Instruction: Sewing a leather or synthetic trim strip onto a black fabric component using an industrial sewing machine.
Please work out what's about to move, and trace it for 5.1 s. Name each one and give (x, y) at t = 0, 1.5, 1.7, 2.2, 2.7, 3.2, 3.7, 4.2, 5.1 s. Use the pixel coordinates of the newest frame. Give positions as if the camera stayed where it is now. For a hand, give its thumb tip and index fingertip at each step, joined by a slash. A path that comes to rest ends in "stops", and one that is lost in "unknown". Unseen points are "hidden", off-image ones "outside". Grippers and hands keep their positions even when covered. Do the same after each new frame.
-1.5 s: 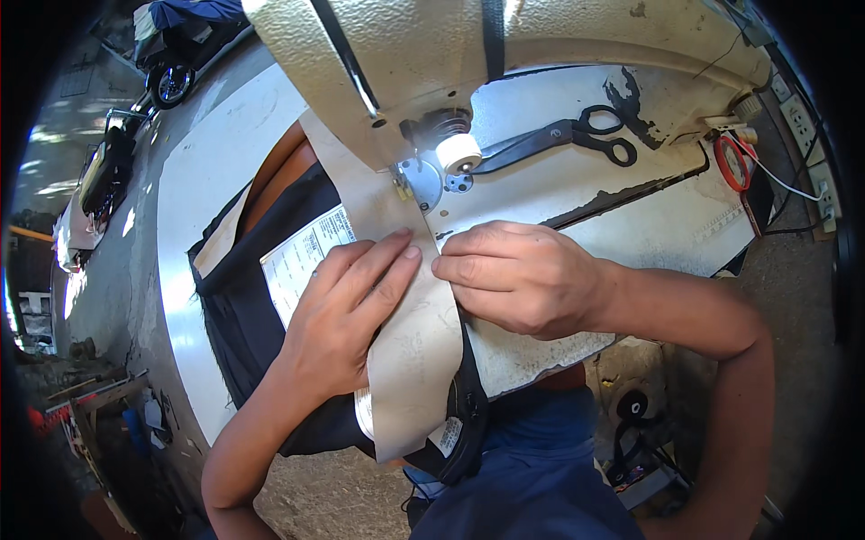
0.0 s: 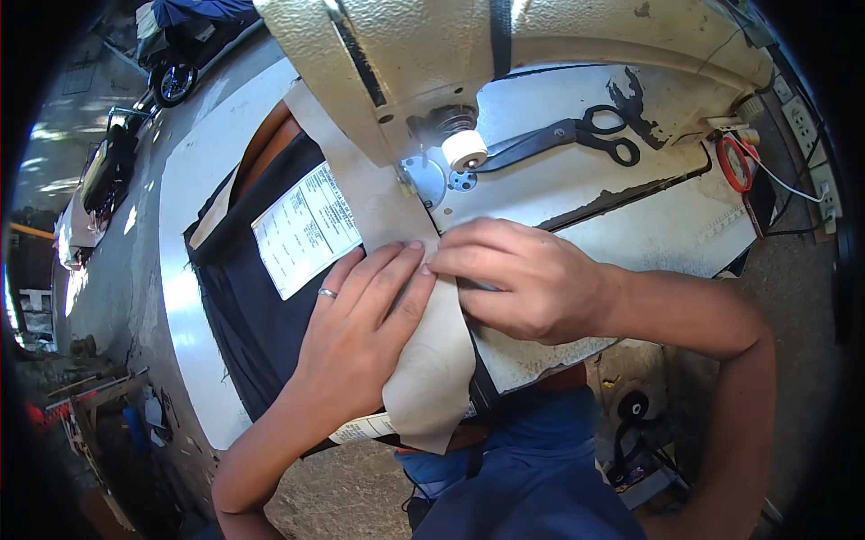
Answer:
black fabric panel with leather trim: (318, 263) (308, 243) (312, 241) (315, 242) (316, 241) (311, 241) (280, 256) (341, 291) (296, 253)
left hand: (416, 328)/(433, 265) (407, 310)/(413, 236) (385, 308)/(395, 245) (410, 322)/(416, 255) (426, 324)/(438, 265) (409, 299)/(428, 238) (389, 263)/(411, 205) (372, 260)/(372, 202) (404, 281)/(416, 229)
right hand: (464, 295)/(465, 290) (452, 259)/(447, 247) (461, 293)/(458, 284) (466, 303)/(469, 299) (466, 301)/(476, 301) (466, 277)/(473, 279) (459, 250)/(460, 244) (453, 258)/(438, 248) (463, 262)/(449, 249)

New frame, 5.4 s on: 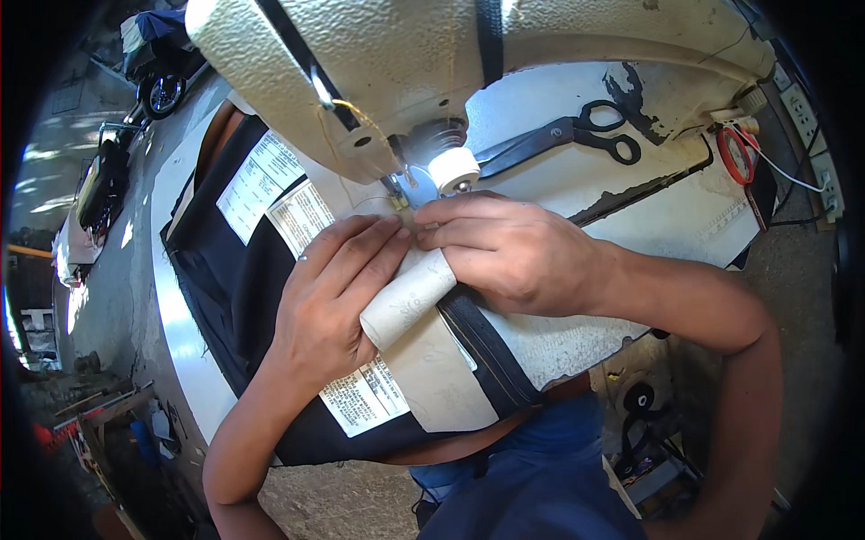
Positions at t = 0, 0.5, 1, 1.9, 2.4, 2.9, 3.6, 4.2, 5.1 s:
black fabric panel with leather trim: (281, 270) (277, 269) (273, 259) (261, 260) (281, 245) (281, 273) (293, 265) (320, 326) (317, 298)
right hand: (454, 265)/(438, 255) (450, 267)/(440, 255) (444, 243)/(438, 234) (455, 236)/(452, 228) (461, 267)/(448, 259) (461, 275)/(453, 266) (487, 330)/(469, 322) (510, 414)/(510, 416) (500, 398)/(491, 383)

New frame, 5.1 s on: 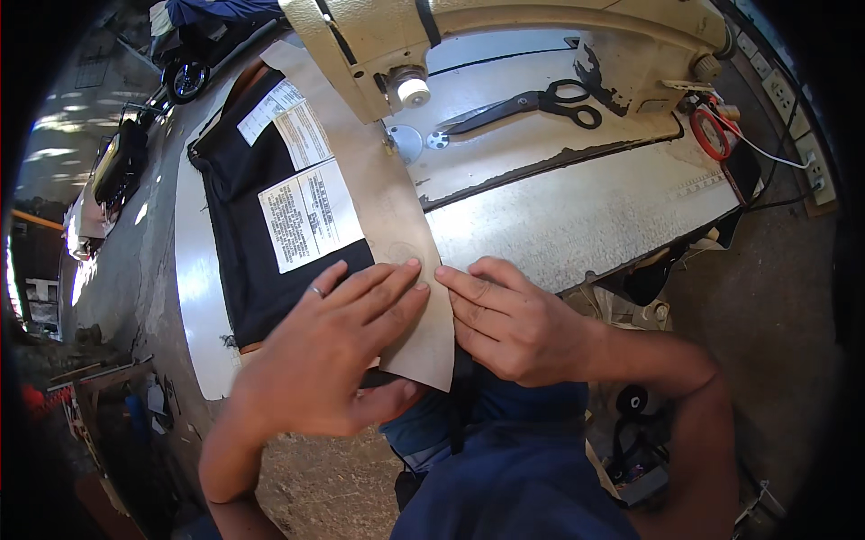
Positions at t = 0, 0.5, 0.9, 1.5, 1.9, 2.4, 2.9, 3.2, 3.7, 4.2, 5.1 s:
black fabric panel with leather trim: (311, 216) (286, 200) (283, 185) (272, 166) (296, 176) (299, 177) (289, 176) (286, 168) (278, 150) (280, 148) (278, 142)
left hand: (393, 377)/(423, 281) (393, 252)/(400, 192) (390, 226)/(388, 170) (379, 196)/(364, 151) (411, 277)/(418, 240) (410, 281)/(419, 235) (409, 267)/(409, 215) (399, 248)/(400, 197) (381, 210)/(378, 172) (375, 223)/(383, 185) (372, 211)/(389, 185)
right hand: (466, 330)/(459, 316) (467, 327)/(459, 315) (464, 298)/(453, 284) (449, 284)/(437, 249) (452, 323)/(452, 278) (458, 310)/(464, 280) (458, 302)/(468, 284) (454, 284)/(465, 268) (441, 246)/(445, 230) (451, 244)/(429, 222) (444, 242)/(413, 205)

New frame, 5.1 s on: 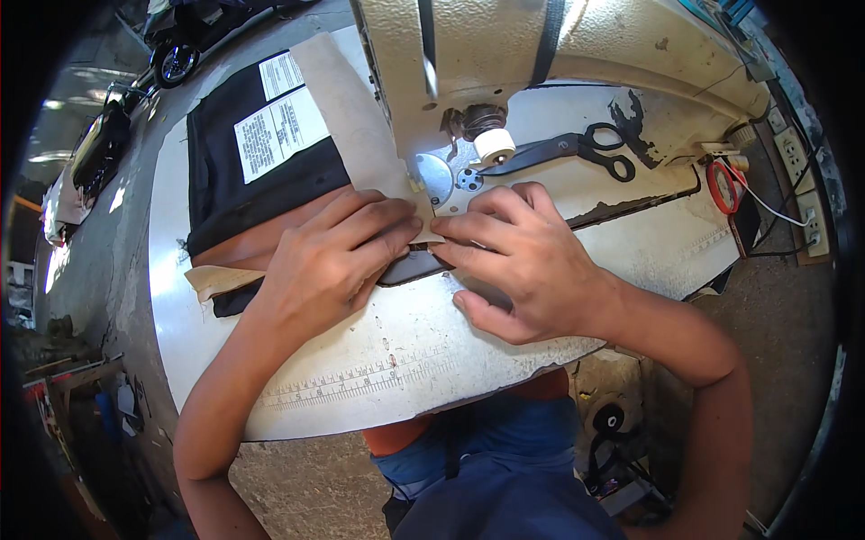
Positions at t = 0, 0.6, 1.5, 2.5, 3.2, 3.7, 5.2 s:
black fabric panel with leather trim: (284, 155) (279, 144) (268, 149) (261, 154) (260, 148) (230, 172) (332, 286)
black scissors: (565, 146) (565, 146) (565, 146) (605, 121) (517, 151) (498, 156) (558, 207)
left hand: (391, 249)/(415, 222) (381, 217)/(402, 198) (388, 217)/(405, 200) (395, 180)/(399, 168) (385, 166)/(378, 153) (307, 243)/(278, 211) (413, 131)/(355, 104)
right hand: (470, 289)/(441, 247) (463, 285)/(436, 216) (686, 184)/(684, 169) (544, 142)/(544, 126) (500, 153)/(519, 141) (496, 165)/(492, 140) (504, 390)/(491, 361)

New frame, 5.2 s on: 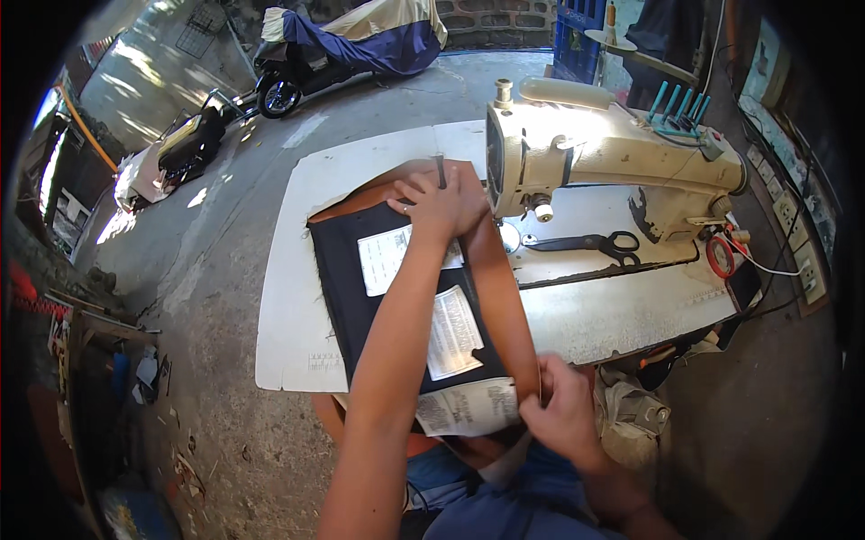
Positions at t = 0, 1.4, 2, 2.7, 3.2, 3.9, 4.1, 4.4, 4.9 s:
black fabric panel with leather trim: (412, 297) (388, 326) (338, 286) (360, 298) (350, 284) (375, 279) (375, 267) (377, 267) (364, 259)
left hand: (490, 200)/(449, 172) (462, 197)/(453, 194) (429, 276)/(401, 220) (429, 291)/(402, 242) (419, 281)/(400, 228) (445, 205)/(429, 161) (448, 204)/(442, 165) (425, 198)/(404, 161) (344, 392)/(349, 399)
right hand: (532, 396)/(525, 369) (486, 410)/(459, 408) (440, 473)/(426, 468) (376, 185)/(406, 156) (377, 169)/(407, 142) (419, 111)/(430, 108) (388, 308)/(370, 288) (408, 385)/(374, 349) (578, 282)/(566, 262)

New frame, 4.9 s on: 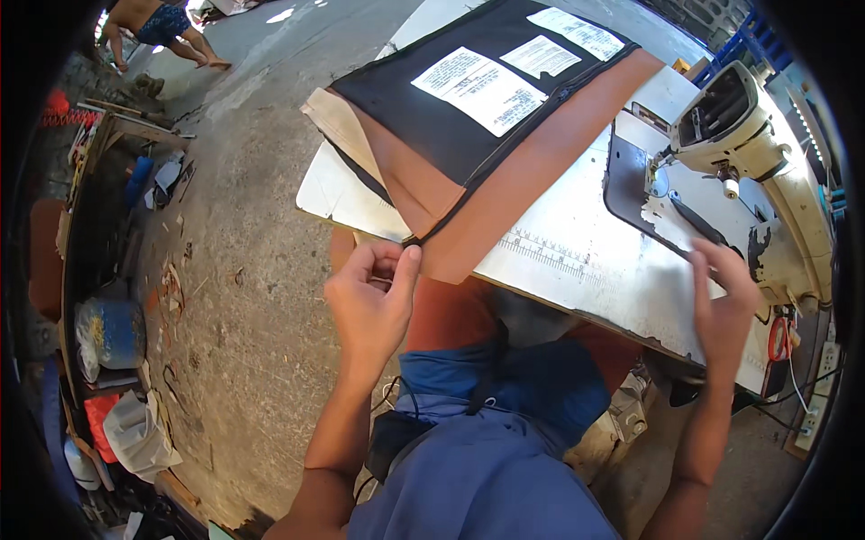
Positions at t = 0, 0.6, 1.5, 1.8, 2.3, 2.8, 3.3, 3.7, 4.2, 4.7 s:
black fabric panel with leather trim: (480, 115) (481, 118) (477, 128) (479, 129) (480, 130) (485, 130) (485, 130) (505, 110) (501, 154) (501, 147)
black scissors: (703, 227) (718, 241) (525, 332) (524, 330) (494, 321) (487, 322) (534, 393) (726, 337) (738, 282) (762, 297)
small brown leather scrap: hidden hidden hidden hidden (456, 313) (467, 335) hidden hidden hidden hidden
left hand: (410, 249)/(407, 259) (440, 277)/(445, 280) (445, 300)/(449, 303) (445, 300)/(451, 302) (458, 318)/(466, 320) (467, 348)/(474, 351) (343, 381)/(343, 357) (466, 161)/(473, 127) (460, 232)/(458, 186) (590, 101)/(592, 80)
right hand: (695, 266)/(697, 241) (739, 296)/(738, 280) (578, 406)/(575, 393) (576, 393)/(570, 381) (544, 390)/(544, 373) (526, 381)/(535, 370) (574, 410)/(577, 391) (707, 409)/(709, 394) (735, 343)/(738, 329) (555, 248)/(564, 198)

